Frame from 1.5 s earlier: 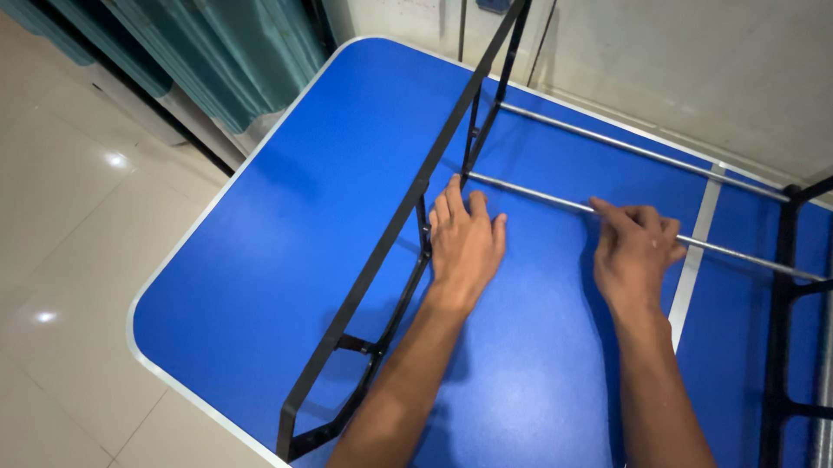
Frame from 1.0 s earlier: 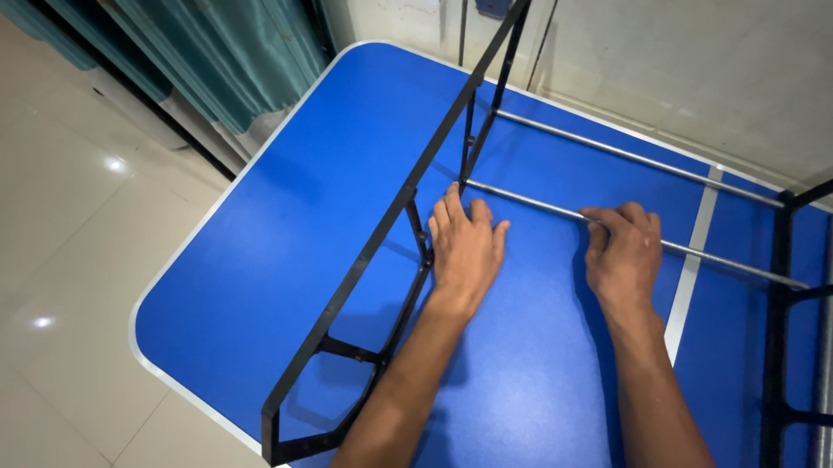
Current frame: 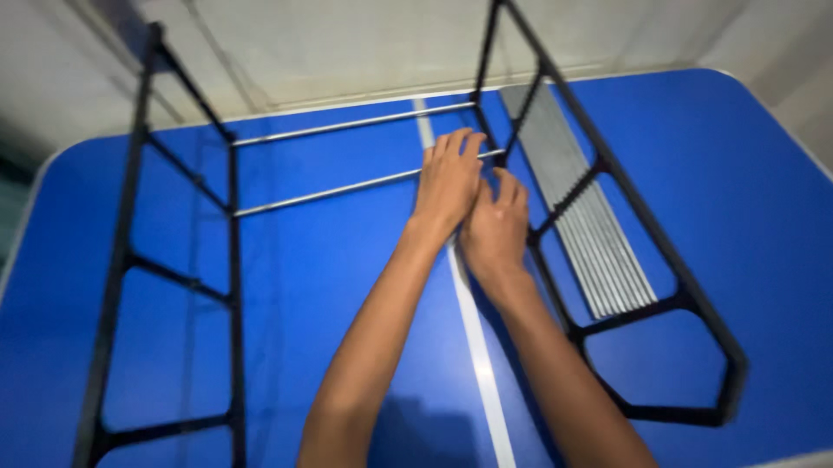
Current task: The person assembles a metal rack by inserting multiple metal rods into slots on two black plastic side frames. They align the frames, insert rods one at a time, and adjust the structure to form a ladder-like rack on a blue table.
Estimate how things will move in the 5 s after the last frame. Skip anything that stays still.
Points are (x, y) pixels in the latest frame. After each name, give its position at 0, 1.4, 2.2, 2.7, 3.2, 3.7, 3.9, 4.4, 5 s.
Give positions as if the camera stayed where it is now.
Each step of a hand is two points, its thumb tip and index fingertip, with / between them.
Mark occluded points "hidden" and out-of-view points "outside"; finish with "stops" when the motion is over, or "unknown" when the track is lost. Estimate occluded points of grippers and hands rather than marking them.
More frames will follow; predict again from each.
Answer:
black plastic side frame: (568, 202) (560, 211) (548, 213) (517, 236) stops
silver metal rod: (371, 183) (359, 191) (351, 196) (346, 207) stops
silver metal rod: hidden hidden hidden hidden hidden (604, 176) (618, 184) (634, 80) (145, 198)
left hand: (478, 161)/(481, 133) (492, 169)/(496, 163) (488, 173)/(493, 164) (559, 104)/(561, 91) (753, 184)/(722, 157) (710, 193)/(683, 159) (716, 183)/(695, 144) (561, 102)/(624, 29) (19, 214)/(11, 166)
right hand: (473, 203)/(479, 179) (487, 205)/(506, 185) (485, 204)/(496, 176) (609, 287)/(619, 217) (664, 205)/(666, 190) (631, 217)/(636, 218) (629, 224)/(633, 223) (645, 144)/(656, 120) (246, 259)/(255, 228)

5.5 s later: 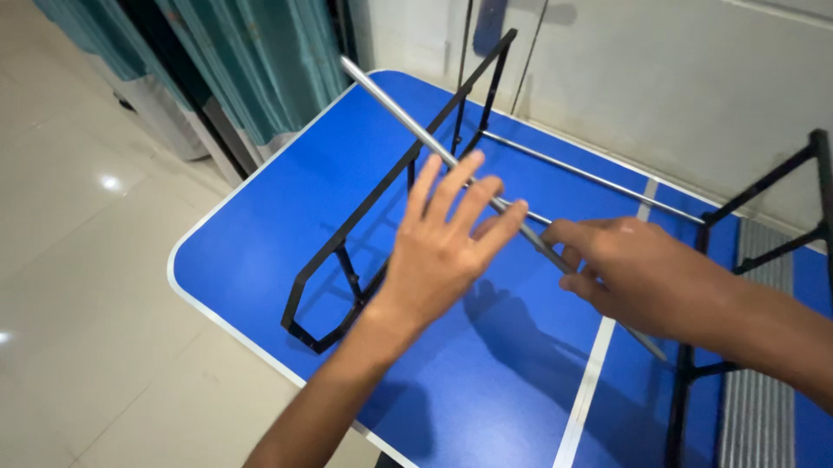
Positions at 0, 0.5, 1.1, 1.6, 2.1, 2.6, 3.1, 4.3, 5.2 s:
black plastic side frame: (411, 175) (411, 175) (411, 175) (410, 202) (411, 208) (411, 207) (412, 210) (418, 178) (418, 178)
black plastic side frame: (742, 364) (742, 364) (742, 364) (742, 364) (742, 364) (742, 364) (742, 364) (742, 364) (761, 344)
silver metal rod: (514, 221) (520, 255) (539, 281) (552, 293) (543, 291) (543, 291) (543, 291) (555, 277) (571, 277)
left hand: (498, 223)/(520, 202) (475, 248)/(490, 224) (456, 259)/(471, 239) (411, 274)/(406, 256) (412, 301)/(406, 260) (402, 292)/(401, 260) (397, 283)/(401, 263) (679, 336)/(716, 323) (696, 351)/(706, 341)
right hand: (553, 283)/(550, 254) (536, 282)/(533, 267) (527, 288)/(525, 280) (531, 283)/(515, 273) (529, 277)/(487, 259) (533, 278)/(488, 255) (532, 278)/(515, 269) outside (713, 365)/(730, 348)

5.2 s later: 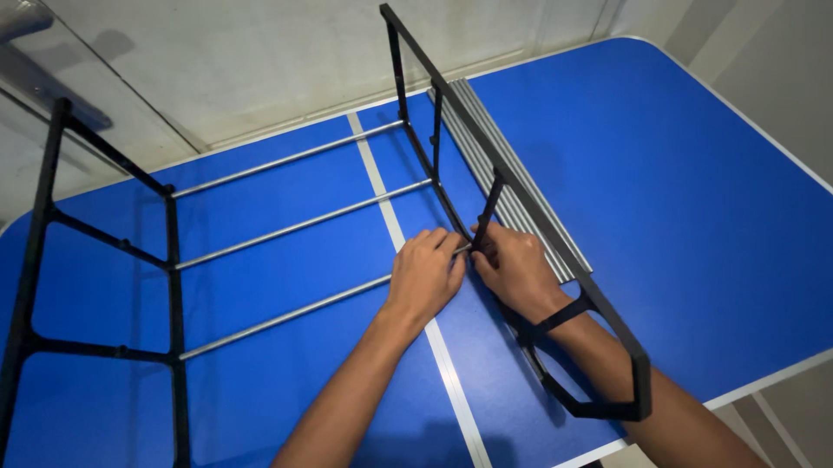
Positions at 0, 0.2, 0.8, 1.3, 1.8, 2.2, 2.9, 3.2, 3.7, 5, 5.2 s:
black plastic side frame: (489, 211) (489, 211) (493, 208) (494, 204) (489, 208) (489, 206) (484, 214) (483, 216) (469, 225) stops
silver metal rod: (325, 302) (326, 301) (326, 299) (327, 301) (328, 302) (330, 301) (330, 301) (329, 303) (339, 316) stops
silver metal rod: hidden hidden hidden hidden hidden hidden hidden hidden hidden (543, 155) (564, 141)
left hand: (461, 258)/(460, 244) (462, 257)/(462, 241) (463, 256)/(463, 243) (461, 258)/(459, 248) (461, 258)/(463, 248) (459, 257)/(461, 247) (461, 257)/(459, 250) (461, 262)/(459, 251) (541, 198)/(538, 171) (639, 167)/(608, 144) (631, 145)/(617, 118)
right hand: (479, 256)/(476, 232) (477, 252)/(473, 232) (479, 249)/(477, 233) (480, 249)/(479, 234) (479, 247)/(477, 231) (483, 249)/(482, 236) (475, 251)/(472, 240) (478, 252)/(475, 239) (559, 206)/(559, 186) (576, 211)/(575, 199) (583, 199)/(586, 187)

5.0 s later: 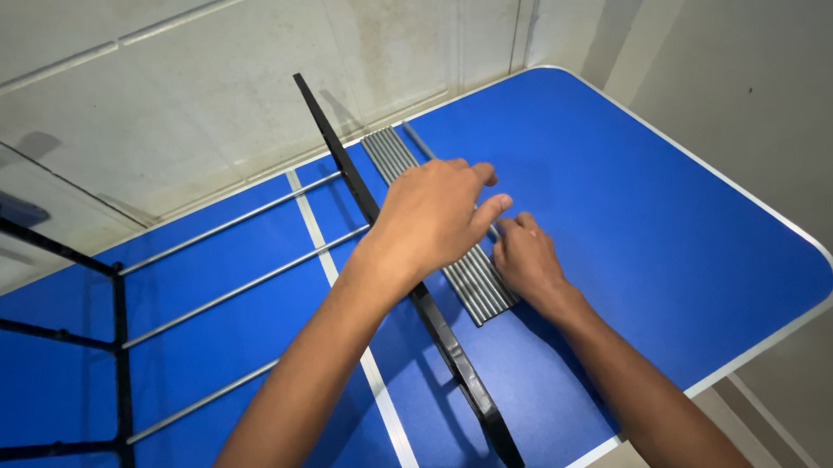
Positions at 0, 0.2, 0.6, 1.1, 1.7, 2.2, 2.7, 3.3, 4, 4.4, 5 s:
black plastic side frame: (52, 450) (52, 450) (52, 450) (52, 450) (52, 450) (52, 450) (52, 450) (49, 412) (51, 424) stops
black plastic side frame: (416, 286) (416, 286) (416, 286) (416, 286) (416, 286) (416, 286) (416, 286) (385, 245) (377, 242) stops
silver metal rod: (232, 222) (232, 222) (232, 222) (232, 222) (232, 222) (232, 222) (232, 222) (203, 232) (222, 227) stops
silver metal rod: (250, 283) (250, 283) (250, 283) (250, 283) (250, 283) (250, 283) (250, 283) (221, 290) (240, 281) stops
silver metal rod: (271, 367) (271, 367) (271, 367) (271, 367) (271, 367) (271, 367) (209, 400) (231, 372) (262, 354) stops
silver metal rod: (462, 192) (472, 180) (455, 183) (302, 344) (182, 427) (290, 373) (296, 358) (293, 327) (290, 327) (277, 396) (285, 421)
left hand: (508, 202)/(487, 183) (494, 185)/(483, 163) (415, 161)/(446, 112) (195, 308)/(211, 282) (180, 433)/(195, 413) (250, 398)/(250, 371) (243, 389)/(255, 360) (193, 395)/(189, 389) (199, 392)/(175, 371) (183, 460)/(182, 434) outside
right hand: (500, 239)/(498, 227) (497, 228)/(500, 217) (477, 224)/(464, 211) (353, 435)/(340, 386) (292, 422)/(236, 396) (341, 390)/(299, 362) (333, 363)/(301, 337) (322, 329)/(309, 321) (304, 338)/(292, 324) (294, 400)/(274, 388) (263, 451)/(264, 436)

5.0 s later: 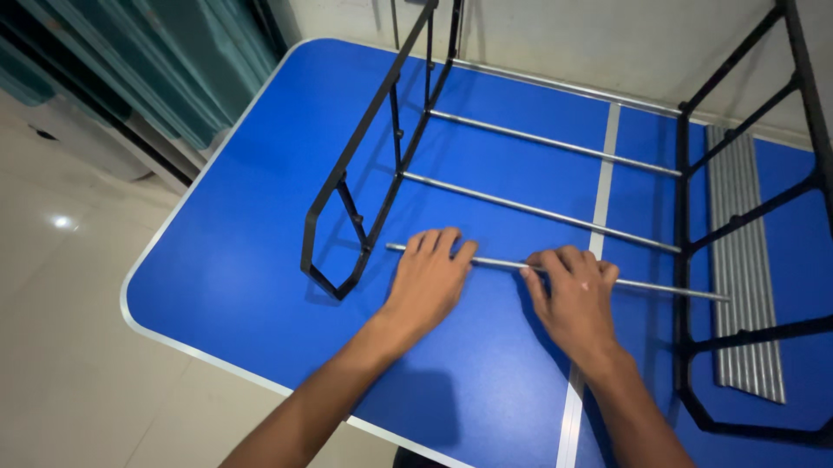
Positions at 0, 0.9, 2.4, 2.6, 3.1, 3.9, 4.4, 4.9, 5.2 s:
black plastic side frame: (396, 127) (397, 129) (396, 127) (393, 128) (392, 121) (380, 105) stops
silver metal rod: (557, 272) (535, 285) (531, 287) (529, 285) (517, 285) (486, 277) stops
left hand: (469, 269)/(473, 242) (430, 299)/(410, 280) (430, 297)/(410, 280) (430, 296)/(410, 281) (436, 290)/(417, 275) (672, 328)/(701, 314) (667, 330)/(684, 319) (667, 328)/(674, 320) (669, 329)/(672, 319)
right hand: (523, 274)/(530, 265) (504, 284)/(508, 276) (509, 284)/(505, 273) (513, 286)/(504, 271) (514, 284)/(510, 268) outside (703, 345)/(711, 315) (706, 341)/(709, 317) (705, 344)/(707, 327)

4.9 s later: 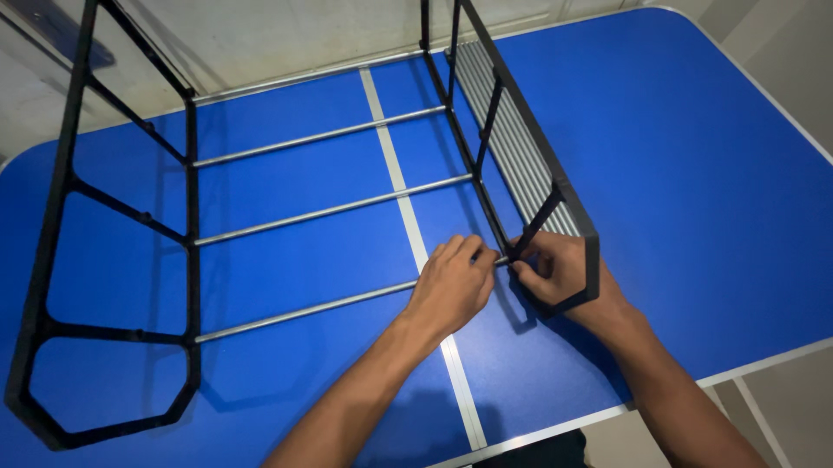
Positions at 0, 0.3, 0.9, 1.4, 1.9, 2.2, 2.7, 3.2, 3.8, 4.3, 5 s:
silver metal rod: hidden hidden hidden hidden hidden (568, 137) (632, 101) (451, 78) (227, 152) (252, 172) (253, 148)
left hand: (488, 272)/(489, 261) (488, 273)/(487, 262) (485, 271)/(489, 264) (483, 245)/(494, 225) (672, 125)/(651, 90) (717, 128)/(675, 99) (662, 125)/(689, 77) (311, 33)/outside (146, 151)/(161, 122) (248, 195)/(259, 167) (216, 196)/(200, 168)
right hand: (517, 267)/(510, 244) (520, 268)/(516, 251) (511, 270)/(505, 249) (569, 232)/(568, 211) (577, 193)/(581, 177) (582, 189)/(588, 184) (641, 161)/(646, 147) (522, 166)/(519, 127) (309, 219)/(290, 169) (336, 234)/(323, 199) (321, 222)/(312, 191)

